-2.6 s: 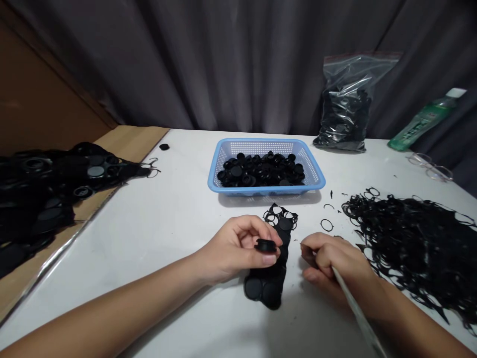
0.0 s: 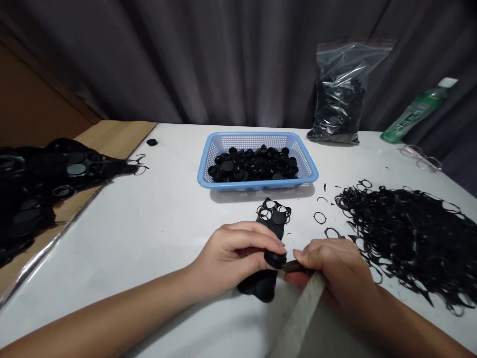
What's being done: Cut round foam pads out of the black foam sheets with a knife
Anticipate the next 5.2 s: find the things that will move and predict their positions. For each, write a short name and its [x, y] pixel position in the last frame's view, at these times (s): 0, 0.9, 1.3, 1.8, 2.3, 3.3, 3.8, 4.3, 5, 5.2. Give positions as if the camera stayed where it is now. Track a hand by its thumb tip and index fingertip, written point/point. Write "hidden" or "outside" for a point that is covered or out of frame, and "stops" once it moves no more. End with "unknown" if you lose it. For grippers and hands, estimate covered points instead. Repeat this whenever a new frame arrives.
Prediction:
craft knife with long white handle: [305, 306] [300, 307] [297, 308] [295, 199] [285, 197] [365, 216] [351, 216] [355, 244] [355, 224] [355, 223]
pink thread snips: [300, 266] [299, 265] [298, 265] [308, 203] [300, 205] [315, 203] stops
black foam sheet strip: [265, 275] [265, 275] [265, 275] [265, 275] [268, 264] [273, 240] [273, 238] [278, 241] [278, 249] [277, 248]
round black foam pad: [275, 259] [275, 258] [276, 259] [243, 191] hidden hidden hidden hidden hidden hidden
left hand: [277, 259]/[290, 256] [275, 260]/[296, 254] [274, 260]/[295, 254] [247, 199]/[239, 187] [270, 209]/[260, 212] [280, 211]/[273, 214] [282, 215]/[273, 215] [280, 218]/[271, 201] [278, 217]/[268, 204] [278, 219]/[268, 204]
right hand: [290, 270]/[300, 274] [289, 268]/[302, 274] [286, 267]/[300, 276] [304, 208]/[307, 210] [305, 206]/[303, 210] [316, 201]/[318, 202] [308, 201]/[310, 219] [299, 218]/[303, 229] [303, 206]/[308, 221] [303, 208]/[310, 224]

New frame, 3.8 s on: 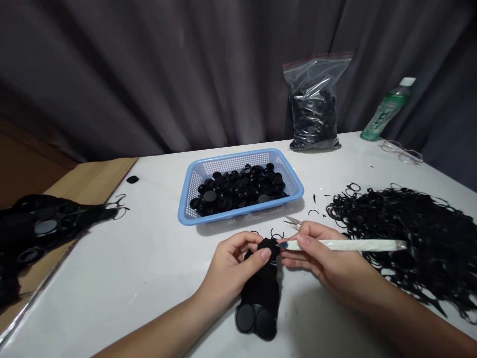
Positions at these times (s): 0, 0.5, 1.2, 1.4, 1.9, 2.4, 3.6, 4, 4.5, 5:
craft knife with long white handle: [341, 245] [353, 272] [348, 250] [347, 251] [347, 294] [331, 269] [340, 291] [338, 289] [306, 307] [357, 267]
black foam sheet strip: [262, 286] [266, 292] [265, 303] [264, 302] [269, 304] [269, 313] [252, 302] [254, 289] [256, 296] [253, 287]
round black foam pad: hidden hidden hidden hidden hidden [261, 272] [248, 234] hidden hidden hidden
round black foam pad: hidden hidden hidden hidden hidden hidden hidden hidden [291, 293] [295, 242]
left hand: [273, 248]/[265, 247] [271, 252]/[260, 231] [269, 250]/[258, 236] [269, 253]/[257, 236] [268, 262]/[269, 255] [265, 275]/[267, 276] [242, 231]/[248, 238] [245, 230]/[240, 202] [262, 271]/[261, 262] [260, 246]/[264, 231]
right hand: [294, 234]/[302, 249] [291, 247]/[298, 260] [292, 237]/[300, 250] [292, 241]/[303, 255] [289, 257]/[291, 268] [295, 238]/[295, 250] [287, 261]/[289, 272] [284, 262]/[288, 272] [275, 329]/[285, 289] [296, 240]/[318, 246]

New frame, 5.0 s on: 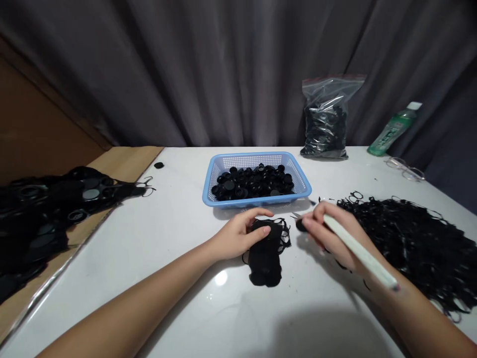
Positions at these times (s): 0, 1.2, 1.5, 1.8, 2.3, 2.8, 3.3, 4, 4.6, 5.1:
craft knife with long white handle: [352, 245] [347, 246] [340, 266] [331, 257] [349, 256] [342, 268] [327, 206] [333, 228] [333, 255] [321, 241]
black foam sheet strip: [266, 251] [267, 246] [270, 243] [281, 263] [278, 243] [274, 250] [271, 240] [268, 238] [269, 238] [272, 251]
round black foam pad: hidden hidden hidden [278, 250] [266, 226] [270, 234] hidden hidden hidden hidden
left hand: [270, 227]/[273, 217] [277, 236]/[274, 217] [280, 242]/[274, 213] [282, 254]/[286, 253] [256, 224]/[277, 228] [264, 237]/[271, 235] [269, 219]/[273, 205] [272, 223]/[268, 221] [275, 223]/[269, 217] [270, 236]/[277, 237]
right hand: [303, 222]/[320, 228] [297, 233]/[302, 242] [296, 238]/[295, 244] [296, 234]/[296, 243] [297, 232]/[297, 240] [296, 239]/[301, 245] [281, 195]/[301, 196] [292, 217]/[297, 228] [290, 228]/[282, 230] [292, 221]/[287, 227]

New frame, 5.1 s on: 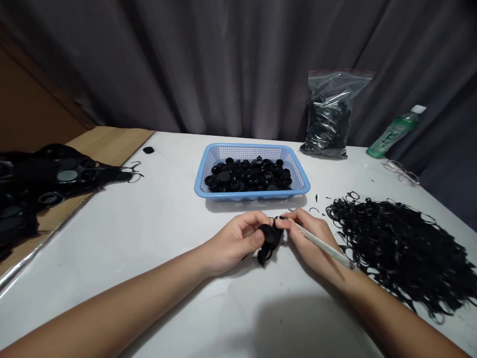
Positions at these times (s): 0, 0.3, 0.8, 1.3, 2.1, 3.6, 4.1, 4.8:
craft knife with long white handle: [317, 241] [340, 246] [338, 263] [319, 247] [356, 247] [330, 277] stops
pink thread snips: hidden hidden hidden [300, 218] [313, 233] [301, 239] stops
black foam sheet strip: [267, 251] [265, 245] [262, 246] [259, 241] [269, 241] [275, 221] stops
round black foam pad: [267, 235] [262, 227] [265, 229] [265, 217] [270, 222] [277, 235] stops
left hand: [266, 234]/[273, 235] [255, 227]/[258, 235] [259, 231]/[264, 233] [267, 212]/[264, 218] [278, 222]/[275, 227] [279, 242]/[287, 228] [280, 243]/[290, 229] [279, 242]/[289, 232]
right hand: [288, 219]/[283, 225] [292, 217]/[289, 218] [287, 234]/[286, 232] [301, 224]/[306, 225] [295, 223]/[316, 221] [297, 247]/[294, 240] [296, 248]/[294, 241] [293, 247]/[293, 242]

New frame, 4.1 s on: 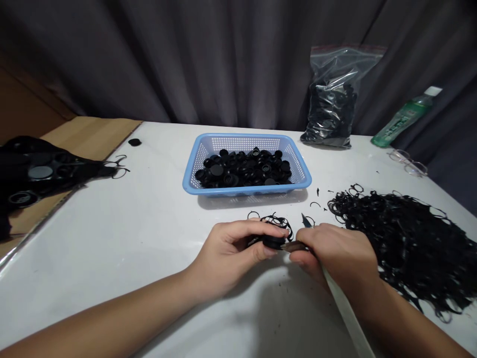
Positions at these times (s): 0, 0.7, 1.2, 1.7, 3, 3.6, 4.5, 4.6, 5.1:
craft knife with long white handle: [337, 293] [335, 293] [339, 292] [338, 292] [382, 274] [355, 286] [356, 285] [355, 284] [336, 290]
pink thread snips: [300, 247] [299, 247] [300, 245] [299, 247] [316, 219] [310, 257] [303, 234] [303, 237] [296, 242]
black foam sheet strip: [271, 224] [271, 223] [271, 223] [271, 223] [259, 239] [267, 258] [277, 242] [276, 243] [274, 224]
round black foam pad: [274, 241] [274, 242] [274, 240] [274, 242] [273, 242] [272, 251] [271, 237] stops
left hand: [277, 248]/[288, 234] [276, 246]/[287, 236] [276, 245]/[289, 235] [276, 246]/[289, 235] [283, 264]/[274, 255] [270, 250]/[282, 258] [274, 240]/[268, 233] [275, 240]/[271, 229] [278, 248]/[281, 233]
right hand: [295, 257]/[293, 243] [292, 256]/[292, 244] [294, 254]/[293, 243] [292, 256]/[294, 248] [319, 221]/[304, 224] [278, 258]/[269, 243] [302, 241]/[288, 239] [304, 240]/[291, 245] [291, 250]/[296, 252]

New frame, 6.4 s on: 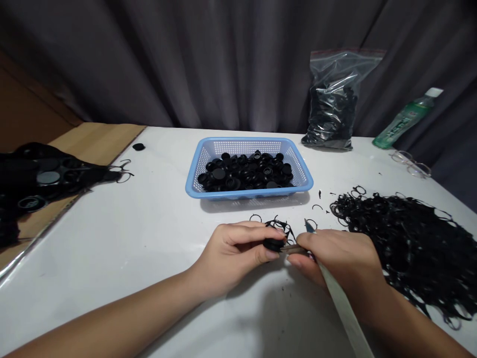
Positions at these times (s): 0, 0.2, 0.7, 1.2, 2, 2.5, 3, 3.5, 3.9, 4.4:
craft knife with long white handle: [337, 294] [336, 294] [337, 294] [336, 294] [334, 295] [349, 277] [310, 250] [303, 254] [304, 253] [349, 229]
pink thread snips: [300, 250] [299, 250] [299, 251] [298, 251] [298, 251] [309, 220] [297, 218] [293, 220] [291, 218] hidden
black foam sheet strip: [277, 228] [277, 228] [277, 228] [276, 227] [276, 227] [277, 243] [257, 256] [241, 235] [255, 232] [257, 233]
round black foam pad: [274, 244] [273, 244] [274, 244] [274, 245] [274, 245] [268, 239] [259, 228] hidden hidden hidden
left hand: [279, 250]/[285, 235] [278, 252]/[286, 238] [277, 251]/[287, 236] [277, 252]/[289, 239] [279, 252]/[290, 239] [282, 259]/[274, 234] [270, 244]/[259, 232] [209, 181]/[232, 191] [262, 226]/[259, 189] [265, 231]/[259, 193]
right hand: [290, 258]/[299, 258] [290, 256]/[299, 258] [292, 258]/[299, 258] [289, 259]/[298, 260] [289, 256]/[297, 256] [305, 221]/[304, 226] [292, 221]/[297, 227] [295, 225]/[289, 225] [295, 225]/[287, 210] [295, 216]/[289, 212]

